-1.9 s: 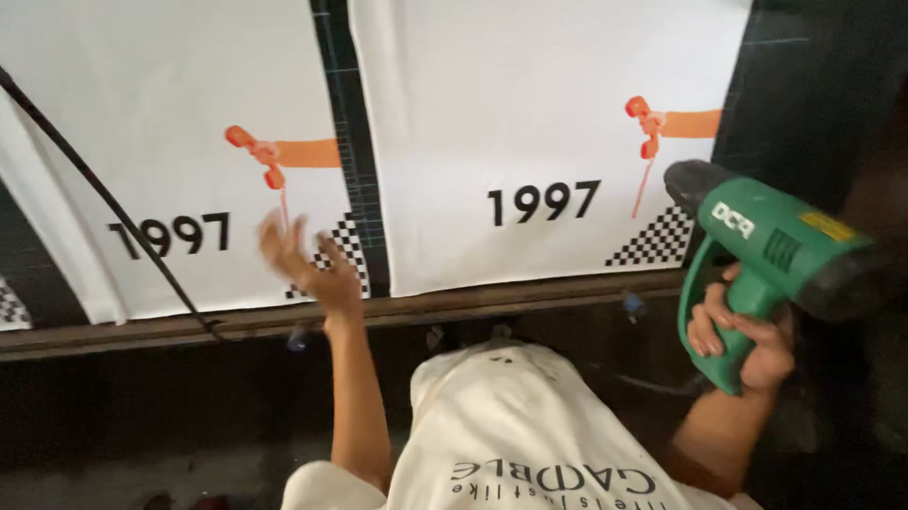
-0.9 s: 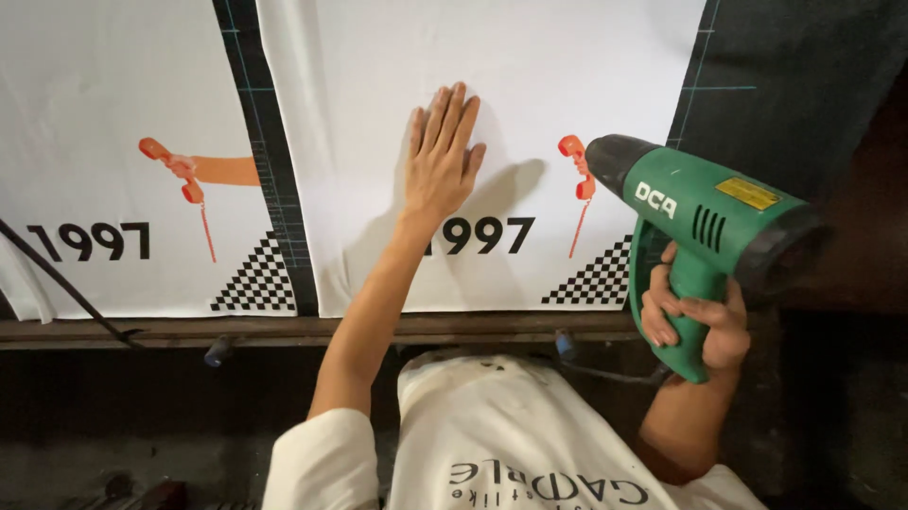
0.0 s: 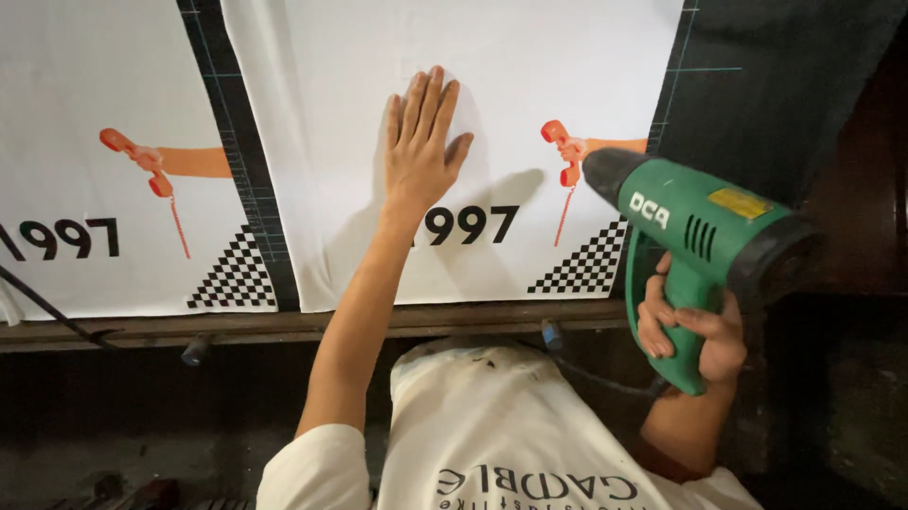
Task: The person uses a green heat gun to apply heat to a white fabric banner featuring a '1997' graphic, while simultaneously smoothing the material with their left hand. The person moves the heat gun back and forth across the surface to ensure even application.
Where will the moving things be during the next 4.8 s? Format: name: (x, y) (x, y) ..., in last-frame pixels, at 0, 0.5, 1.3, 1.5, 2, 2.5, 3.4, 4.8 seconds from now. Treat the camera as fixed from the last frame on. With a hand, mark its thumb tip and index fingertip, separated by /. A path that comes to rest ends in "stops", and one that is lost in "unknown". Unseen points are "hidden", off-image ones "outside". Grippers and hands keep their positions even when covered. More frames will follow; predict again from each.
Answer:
green heat gun: (691, 229) (681, 263) (690, 279) (705, 250) (746, 210) (767, 223) (712, 220) (681, 290)
right hand: (682, 313)/(660, 270) (671, 338)/(653, 299) (688, 354)/(662, 314) (699, 330)/(676, 291) (728, 292)/(707, 250) (743, 304)/(723, 261) (697, 306)/(675, 261) (681, 368)/(653, 326)

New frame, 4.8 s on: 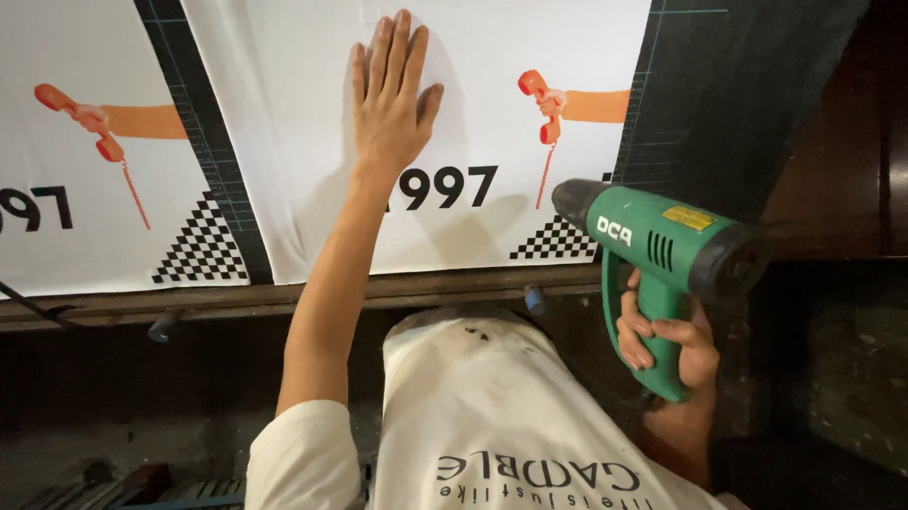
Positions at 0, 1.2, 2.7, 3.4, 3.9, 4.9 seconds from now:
green heat gun: (655, 248) (670, 175) (722, 156) (653, 245) (736, 234) (707, 207)
left hand: (434, 79)/(421, 31) (544, 227)/(557, 193) (537, 228)/(552, 196) (537, 236)/(539, 198) (547, 256)/(541, 198) (432, 178)/(393, 139)
right hand: (655, 324)/(629, 285) (659, 269)/(634, 216) (705, 248)/(676, 201) (659, 328)/(628, 279) (735, 322)/(701, 276) (702, 294)/(668, 243)

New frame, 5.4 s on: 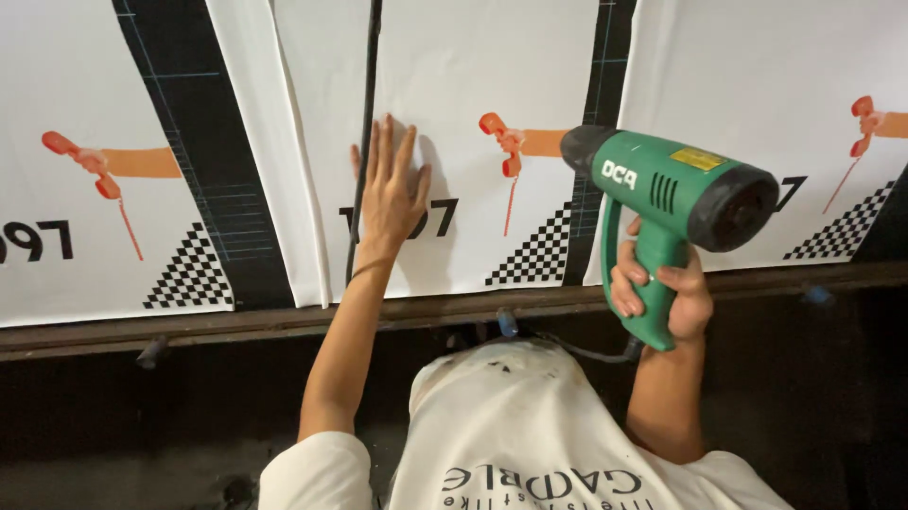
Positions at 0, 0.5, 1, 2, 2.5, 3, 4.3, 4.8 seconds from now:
green heat gun: (661, 191) (687, 177) (736, 180) (573, 193) (555, 161) (575, 204) (603, 246) (587, 209)
left hand: (430, 163)/(414, 125) (461, 135)/(449, 95) (469, 131)/(458, 90) (432, 138)/(419, 98) (418, 142)/(403, 98) (428, 142)/(413, 101) (443, 151)/(429, 114) (437, 154)/(418, 112)
right hand: (660, 274)/(628, 230) (693, 258)/(656, 216) (744, 255)/(708, 224) (580, 272)/(549, 229) (561, 242)/(536, 204) (582, 278)/(558, 244) (609, 316)/(582, 281) (598, 288)/(566, 250)

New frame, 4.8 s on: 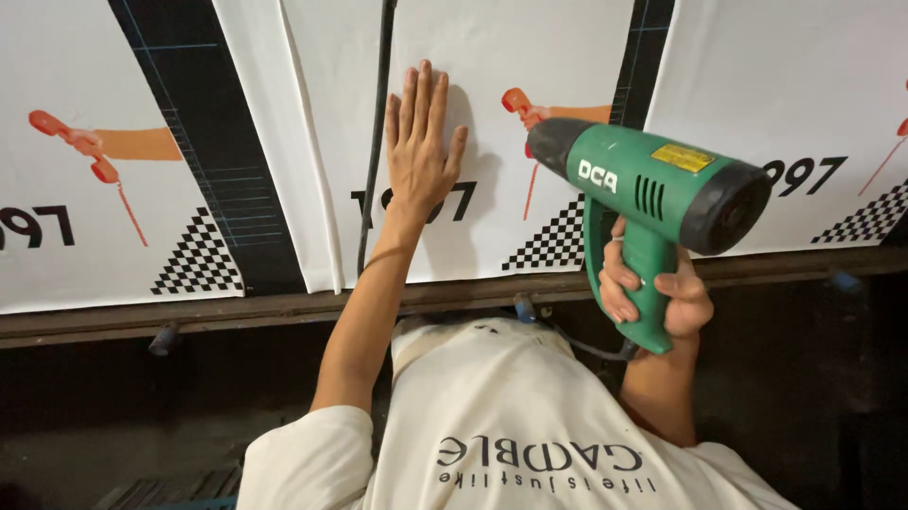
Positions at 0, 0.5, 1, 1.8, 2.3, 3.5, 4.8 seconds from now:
green heat gun: (645, 191) (674, 169) (689, 206) (742, 188) (688, 200) (629, 267) (666, 290)
black power cable: (376, 142) (376, 142) (376, 142) (376, 142) (376, 142) (376, 142) (415, 147)
left hand: (461, 124)/(441, 75) (466, 123)/(451, 77) (498, 94)/(472, 45) (514, 80)/(484, 28) (498, 80)/(481, 32) (484, 83)/(489, 61) (405, 253)/(401, 188)
right hand: (657, 281)/(616, 237) (671, 263)/(636, 215) (698, 295)/(656, 249) (738, 278)/(699, 231) (698, 288)/(655, 245) (647, 338)/(615, 302) (665, 379)/(639, 322)

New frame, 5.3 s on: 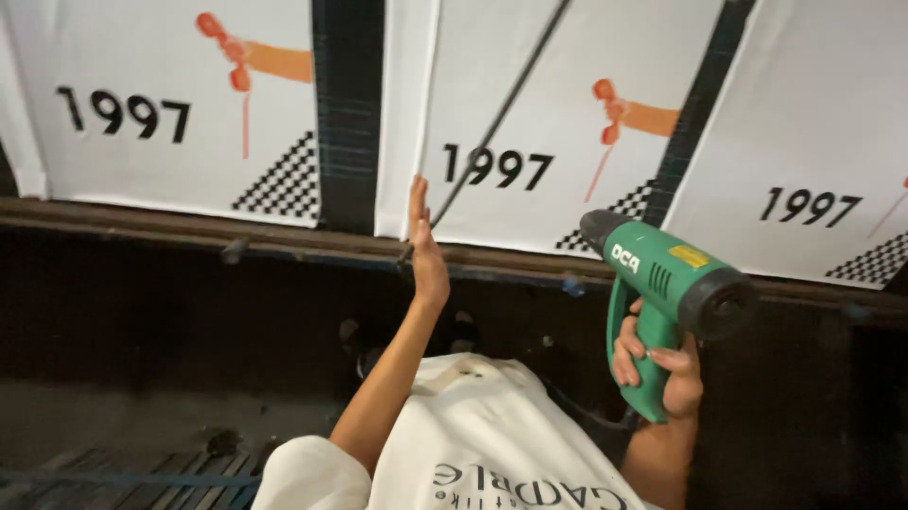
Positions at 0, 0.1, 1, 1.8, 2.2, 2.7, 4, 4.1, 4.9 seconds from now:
green heat gun: (658, 275) (629, 274) (178, 182) (84, 64) (127, 63) (128, 42) (159, 110) (161, 118) (177, 162)
black power cable: (490, 135) (460, 140) outside outside stops
left hand: (423, 219)/(420, 181) (394, 225)/(398, 184) outside (117, 59)/(97, 13) (124, 46)/(105, 1) (129, 47)/outside (128, 40)/outside stops
right hand: (652, 353)/(632, 305) (621, 351)/(603, 301) (170, 268)/(173, 219) (67, 139)/(86, 113) (101, 142)/(123, 105) (102, 123)/(125, 84) (124, 179)/(148, 151) (127, 185)/(149, 157) (140, 219)/(165, 196)

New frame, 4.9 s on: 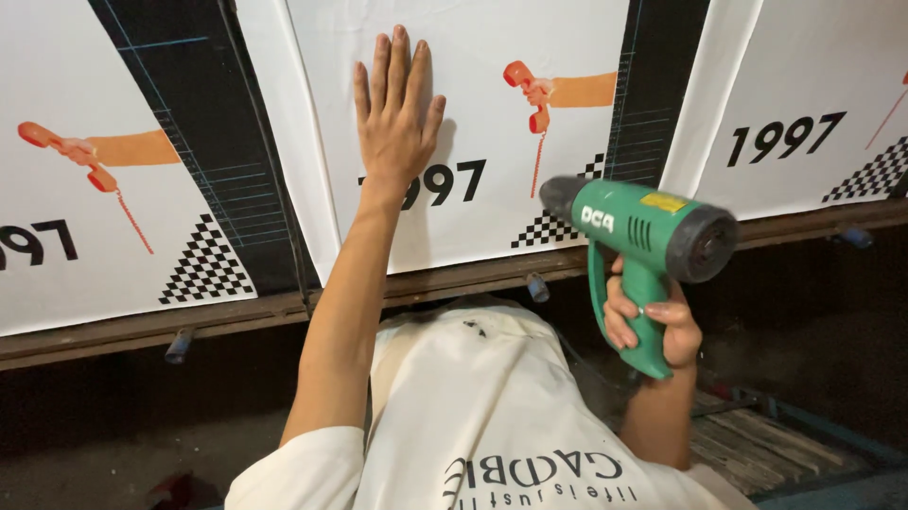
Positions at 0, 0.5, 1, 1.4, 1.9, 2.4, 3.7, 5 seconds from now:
green heat gun: (636, 234) (682, 155) (703, 154) (729, 135) (745, 133) (717, 162) (670, 188) (768, 149)
right hand: (647, 307)/(615, 270) (677, 247)/(646, 201) (706, 245)/(668, 201) (718, 228)/(686, 181) (731, 230)/(700, 182) (711, 254)/(679, 210) (686, 279)/(645, 235) (749, 248)/(714, 196)

